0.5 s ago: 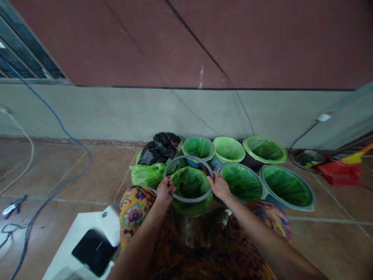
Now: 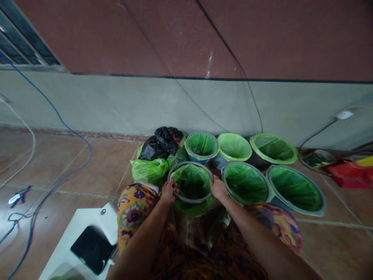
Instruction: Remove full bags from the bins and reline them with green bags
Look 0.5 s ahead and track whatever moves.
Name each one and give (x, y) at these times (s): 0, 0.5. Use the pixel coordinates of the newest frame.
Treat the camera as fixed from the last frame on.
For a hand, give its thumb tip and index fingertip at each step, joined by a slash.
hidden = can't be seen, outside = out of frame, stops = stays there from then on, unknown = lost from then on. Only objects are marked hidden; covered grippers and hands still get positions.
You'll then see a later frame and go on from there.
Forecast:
left hand: (175, 178)/(173, 181) (173, 183)/(174, 188)

